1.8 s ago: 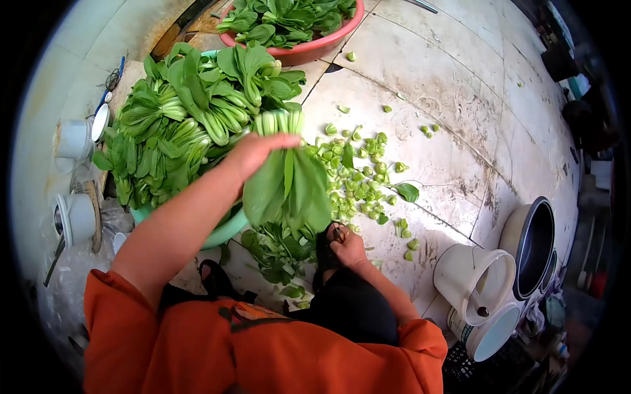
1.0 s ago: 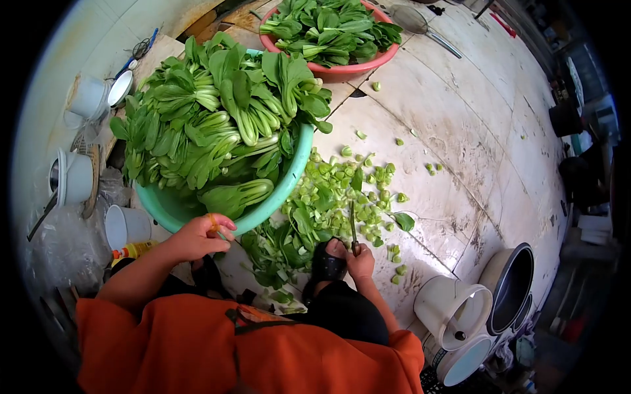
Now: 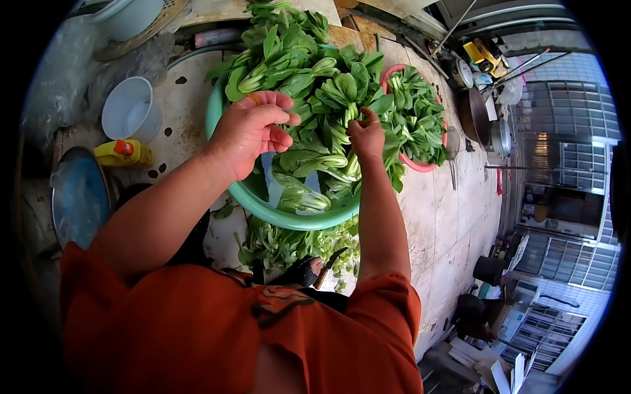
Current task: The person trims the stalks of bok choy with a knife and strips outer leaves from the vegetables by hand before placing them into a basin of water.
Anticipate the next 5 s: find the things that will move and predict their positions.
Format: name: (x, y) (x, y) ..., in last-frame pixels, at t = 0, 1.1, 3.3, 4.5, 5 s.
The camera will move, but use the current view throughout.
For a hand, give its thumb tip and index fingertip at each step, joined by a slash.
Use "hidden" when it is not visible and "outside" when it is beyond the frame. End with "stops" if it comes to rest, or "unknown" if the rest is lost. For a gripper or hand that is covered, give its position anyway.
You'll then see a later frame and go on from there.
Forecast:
thick bunch of bok choy: hidden (285, 154) hidden (285, 87) (302, 116)
left hand: (284, 113)/(287, 103) (307, 145)/(306, 138) unknown
right hand: (351, 123)/(360, 112) (345, 119)/(345, 111) unknown

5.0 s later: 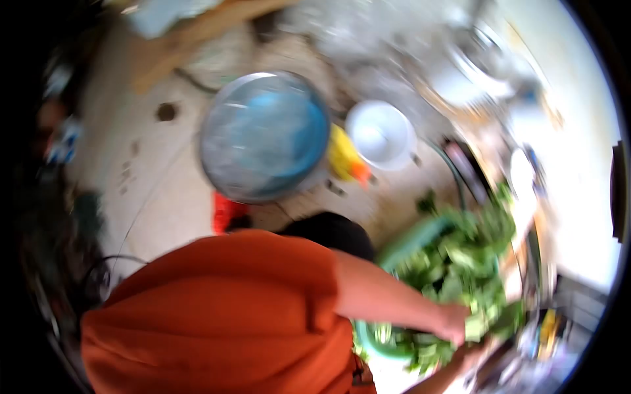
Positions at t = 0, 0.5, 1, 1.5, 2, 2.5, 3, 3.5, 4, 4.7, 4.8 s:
thick bunch of bok choy: (463, 330) (445, 319) (407, 358) (367, 382) (375, 388) (397, 374) (375, 386) (355, 380) (354, 373) stops
left hand: (451, 342)/(461, 320) (459, 324)/(462, 315) (411, 370)/(425, 360) outside/(387, 387) outside/(394, 387) (406, 379)/(412, 367) (382, 390)/(381, 382) (361, 386)/(364, 375) (361, 377)/(364, 370) (350, 378)/(363, 363) (347, 381)/(362, 365)
right hand: (481, 316)/(474, 306) (440, 382)/(446, 364) (377, 389)/(392, 378) outside/(402, 392) outside/(409, 393) (352, 393)/(354, 390) outside/(377, 390) (361, 385)/(373, 382) (353, 378)/(365, 375) (356, 382)/(368, 373) (358, 383)/(368, 375)

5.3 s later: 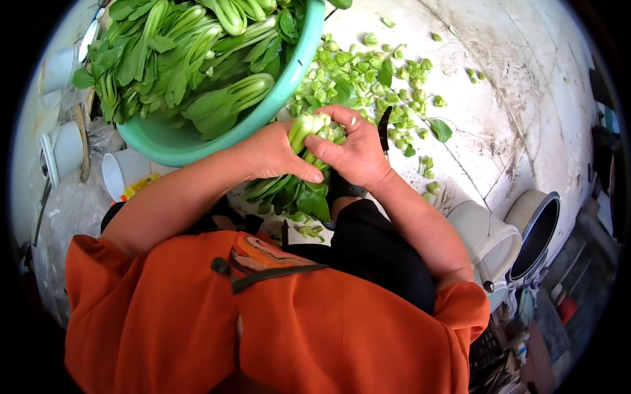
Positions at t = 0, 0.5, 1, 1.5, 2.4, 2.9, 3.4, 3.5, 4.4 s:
curved knife with wooden handle: (384, 135) (384, 135) (394, 150) (336, 127) (319, 154) (332, 154) (377, 154) (387, 142) (324, 135)
thick bunch of bok choy: (298, 165) (283, 143) (280, 139) (290, 152) (294, 160) (298, 168) (292, 166) (293, 156) (306, 160)
left hand: (318, 179)/(326, 142) (301, 148)/(311, 114) (297, 141)/(306, 120) (308, 143)/(318, 126) (303, 167)/(328, 145) (308, 180)/(330, 158) (294, 191)/(326, 165) (296, 176)/(323, 147) (317, 160)/(313, 141)
right hand: (311, 142)/(317, 117) (387, 161)/(398, 157) (389, 164)/(386, 159) (344, 160)/(353, 151) (339, 167)/(347, 161) (336, 173)/(350, 161) (362, 159)/(370, 158) (368, 154)/(378, 159) (341, 158)/(349, 150)

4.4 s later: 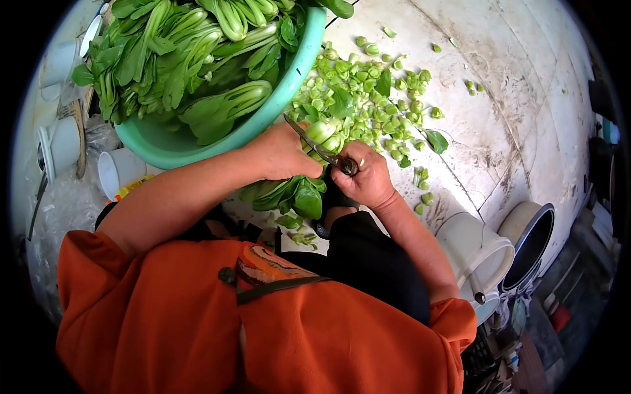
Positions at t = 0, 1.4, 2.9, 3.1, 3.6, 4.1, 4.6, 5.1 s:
curved knife with wooden handle: (319, 149) (335, 145) (382, 158) (381, 159) (370, 171) stops
thick bunch of bok choy: (301, 167) (298, 163) outside outside outside outside hidden hidden
left hand: (312, 170)/(309, 151) (326, 169)/(315, 144) unknown
right hand: (336, 169)/(345, 161) (345, 172)/(353, 166) (380, 174)/(388, 164) (379, 175)/(386, 167) (365, 147)/(368, 138) (124, 83)/(128, 78) (109, 72)/(115, 67) (167, 0)/outside

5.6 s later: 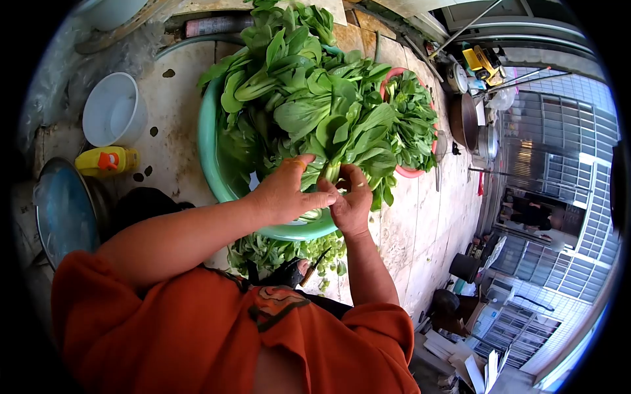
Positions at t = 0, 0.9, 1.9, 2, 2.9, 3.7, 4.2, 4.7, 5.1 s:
small bunch of bok choy: (350, 146) (336, 252) (332, 247) (331, 246) (323, 249) (309, 228) (321, 247) (313, 232) (320, 219)
left hand: (323, 200)/(313, 165) (309, 248)/(325, 236) (302, 238)/(319, 225) (301, 239)/(319, 226) (292, 250)/(307, 234) (313, 252)/(319, 233) (311, 268)/(318, 250) (315, 259)/(319, 242) (335, 252)/(328, 235)
right hand: (322, 183)/(337, 167) (346, 283)/(360, 275) (338, 280)/(346, 270) (333, 278)/(343, 265) (334, 270)/(333, 259) (346, 259)/(344, 261) (349, 265)/(352, 256) (357, 267)/(362, 254) (321, 264)/(325, 239)

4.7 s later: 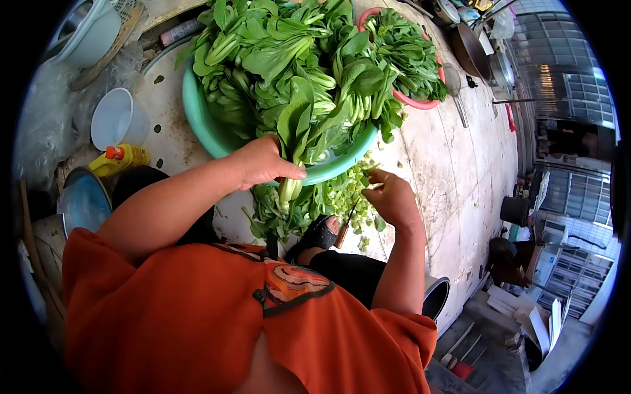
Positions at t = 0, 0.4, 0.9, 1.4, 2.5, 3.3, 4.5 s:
small bunch of bok choy: (294, 148) (294, 129) (280, 168) (286, 168) (273, 175) (335, 206) (351, 219)
left hand: (302, 177)/(307, 161) (315, 156)/(311, 148) (288, 185)/(314, 149) (287, 181)/(299, 154) (290, 163)/(286, 151) (351, 211)/(344, 200) (361, 229)/(358, 220)
right hand: (366, 188)/(369, 173) (308, 179)/(314, 158) (302, 173)/(304, 174) (307, 156)/(302, 175) (341, 233)/(348, 232) (357, 227)/(357, 227) (344, 226)/(340, 225)

